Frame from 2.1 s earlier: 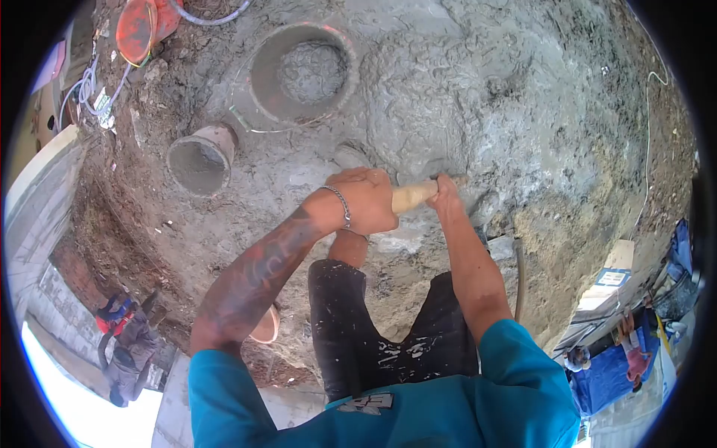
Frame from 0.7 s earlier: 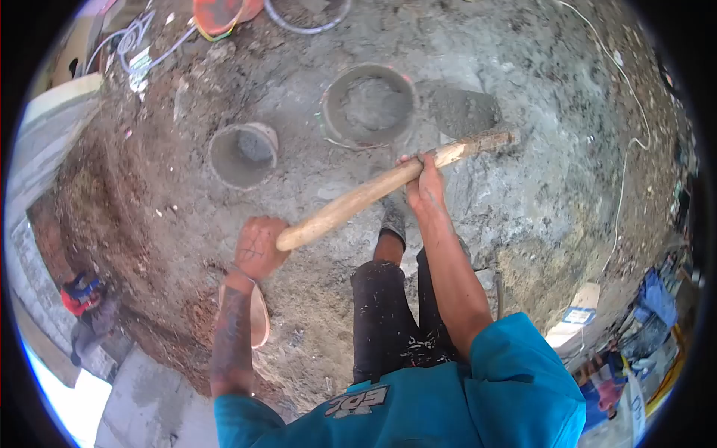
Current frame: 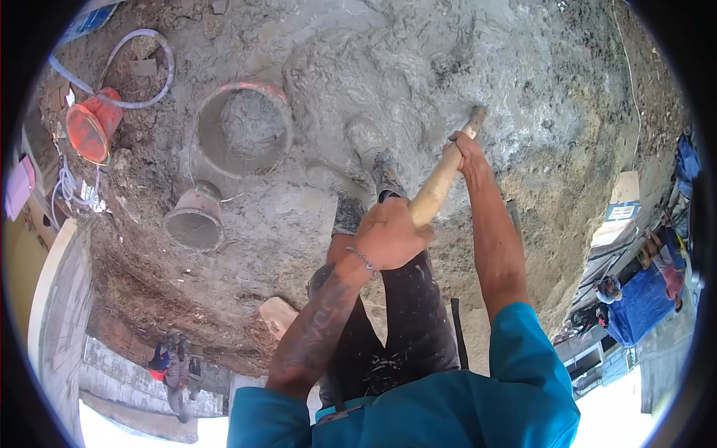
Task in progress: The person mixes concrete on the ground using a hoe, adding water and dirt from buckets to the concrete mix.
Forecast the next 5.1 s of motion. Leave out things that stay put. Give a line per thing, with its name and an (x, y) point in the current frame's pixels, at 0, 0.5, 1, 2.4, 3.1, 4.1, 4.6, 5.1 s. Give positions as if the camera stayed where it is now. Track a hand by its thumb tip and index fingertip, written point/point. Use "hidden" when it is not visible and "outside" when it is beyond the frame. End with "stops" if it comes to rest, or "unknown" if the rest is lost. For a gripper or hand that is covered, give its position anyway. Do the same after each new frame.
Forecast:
wooden-handled hoe: (449, 164) (404, 150) (225, 273) (505, 117) (262, 259) (307, 115) (312, 196) (250, 279)
left hand: (430, 230)/(409, 221) (421, 302)/(393, 286) (218, 366)/(209, 359) (543, 236)/(520, 220) (258, 406)/(243, 391) (381, 250)/(383, 245) (329, 381)/(324, 349) (280, 364)/(272, 353)
right hand: (453, 133)/(454, 138) (400, 108)/(401, 112) (222, 251)/(228, 241) (483, 93)/(483, 98) (269, 202)/(280, 192) (307, 91)/(317, 85) (329, 136)/(337, 138) (243, 260)/(249, 255)

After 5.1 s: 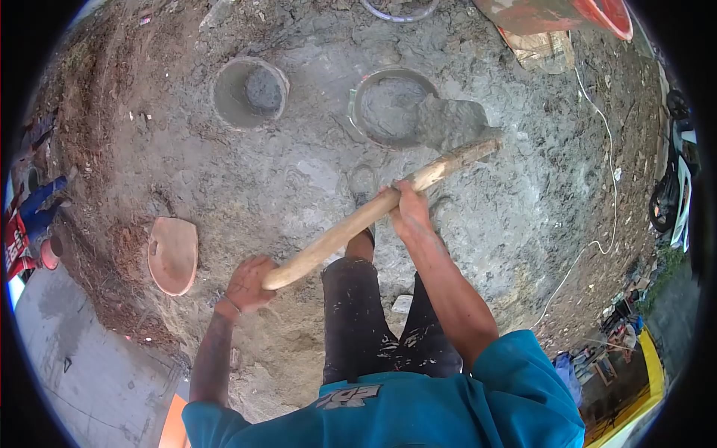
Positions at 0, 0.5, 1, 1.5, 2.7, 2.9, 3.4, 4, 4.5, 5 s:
wooden-handled hoe: (394, 197) (512, 163) (473, 205) (509, 219) (490, 172) (456, 157) (446, 211) (432, 207) (475, 184) (478, 221)
orange bucket with green handle grip: (395, 108) (395, 108) (395, 108) (395, 108) (363, 99) (330, 95) stops
left hand: (274, 291)/(276, 273) (479, 256)/(474, 241) (489, 279)/(479, 272) (497, 327)/(486, 310) (363, 90)/(355, 97) (339, 101)/(328, 99) (422, 305)/(415, 296) (422, 301)/(415, 295) (440, 254)/(433, 248) (424, 298)/(418, 288)
right hand: (399, 181)/(398, 182) (510, 141)/(511, 146) (459, 192)/(464, 195) (500, 193)/(496, 198) (480, 176)/(480, 177) (456, 134)/(456, 137) (438, 213)/(438, 215) (424, 205)/(425, 210) (470, 167)/(474, 172) (466, 224)/(471, 226)

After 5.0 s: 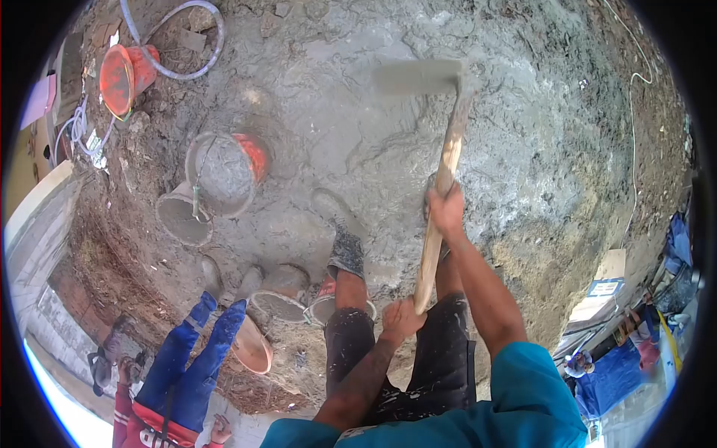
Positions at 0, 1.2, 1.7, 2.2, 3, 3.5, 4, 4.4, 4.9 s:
wooden-handled hoe: (446, 174) (486, 136) (429, 235) (516, 162) (550, 169) (435, 242) (501, 172) (404, 229) (353, 305)
left hand: (422, 314)/(414, 302) (462, 243)/(451, 236) (355, 334)/(354, 314) (469, 244)/(458, 232) (511, 226)/(506, 214) (379, 323)/(370, 310) (387, 249)/(390, 234) (392, 345)/(386, 340) outside
right hand: (429, 191)/(446, 183) (472, 116)/(477, 128) (417, 233)/(434, 237) (508, 146)/(520, 156) (546, 151)/(545, 162) (431, 221)/(448, 232) (500, 136)/(507, 145) (401, 198)/(417, 192) (382, 219)/(384, 226)

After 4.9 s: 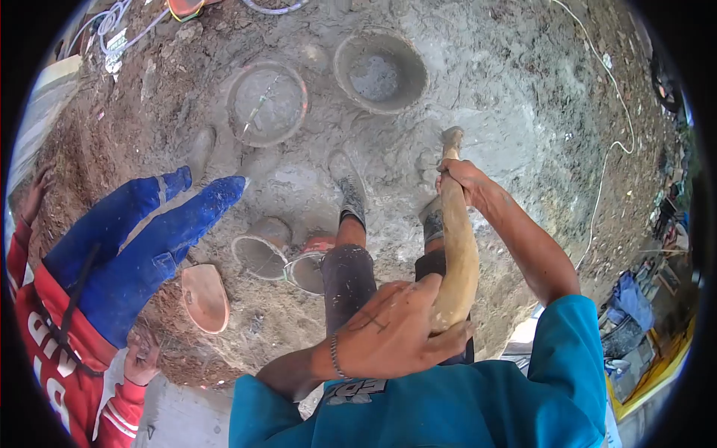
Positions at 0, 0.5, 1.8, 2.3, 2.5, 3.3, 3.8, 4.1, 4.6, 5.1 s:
wooden-handled hoe: (453, 190) (354, 145) (437, 222) (405, 199) (338, 152) (408, 243) (401, 192) (415, 190) (317, 129) (471, 174)
left hand: (464, 329)/(435, 302) (274, 246)/(272, 223) (443, 301)/(425, 294) (310, 343)/(303, 300) (224, 245)/(221, 232) (365, 274)/(362, 263) (385, 246)/(372, 234) (420, 273)/(399, 259) (190, 206)/(186, 182) (419, 280)/(420, 262)
right hand: (441, 163)/(438, 171) (358, 126)/(370, 129) (429, 206)/(428, 209) (415, 161)/(414, 167) (353, 131)/(357, 134) (418, 227)/(416, 231) (403, 171)/(400, 176) (420, 162)/(418, 169) (348, 103)/(347, 106) (476, 150)/(477, 156)

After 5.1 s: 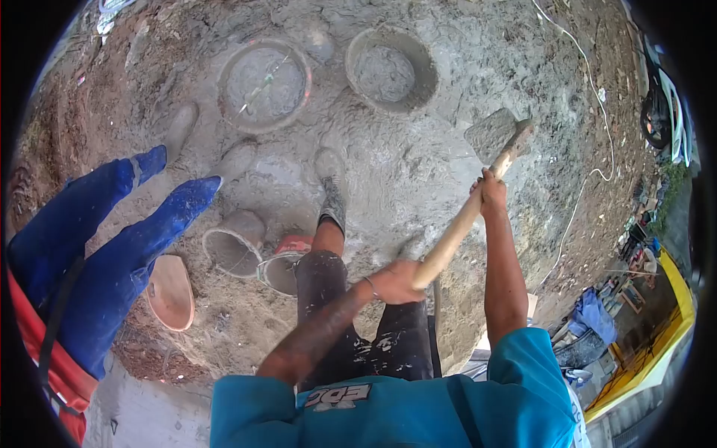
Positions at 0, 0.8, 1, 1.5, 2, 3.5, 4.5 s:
wooden-handled hoe: (482, 193) (434, 179) (456, 184) (361, 137) (472, 137) (403, 158) (379, 234)
left hand: (425, 296)/(425, 277) (468, 264)/(448, 255) (494, 292)/(482, 271) (207, 218)/(210, 198) (432, 210)/(426, 194) (229, 226)/(219, 189) (359, 262)/(346, 249)
right hand: (484, 168)/(483, 173) (421, 158)/(419, 160) (444, 161)/(441, 165) (367, 122)/(366, 125) (480, 112)/(477, 117) (431, 145)/(428, 148) (386, 221)/(384, 226)

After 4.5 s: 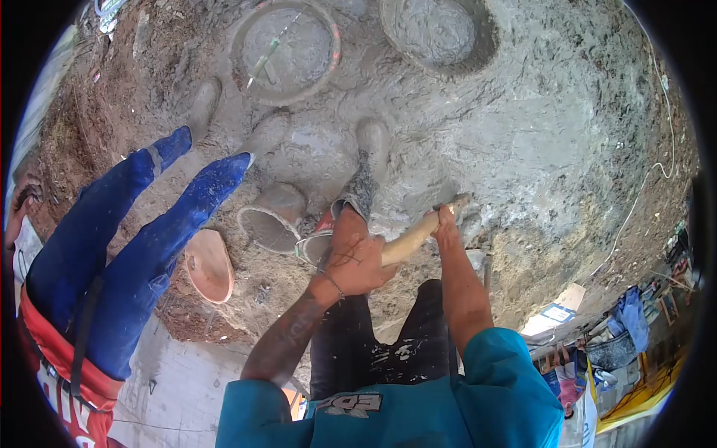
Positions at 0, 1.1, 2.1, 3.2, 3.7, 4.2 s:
wooden-handled hoe: (428, 225) (483, 194) (445, 137) (622, 59) (558, 78) (435, 156)
cement-coated pale orange bucket: (439, 28) (439, 28) (439, 28) (439, 69) (348, 190) (379, 204)
left hand: (398, 271)/(384, 252) (427, 430)/(424, 389) (305, 320)/(294, 279) (503, 119)/(479, 121) (338, 221)/(317, 217) (360, 244)/(338, 262)
right hand: (439, 203)/(436, 208) (498, 137)/(487, 145) (455, 116)/(451, 122) (618, 63)/(614, 59) (583, 102)/(569, 80) (444, 165)/(433, 155)

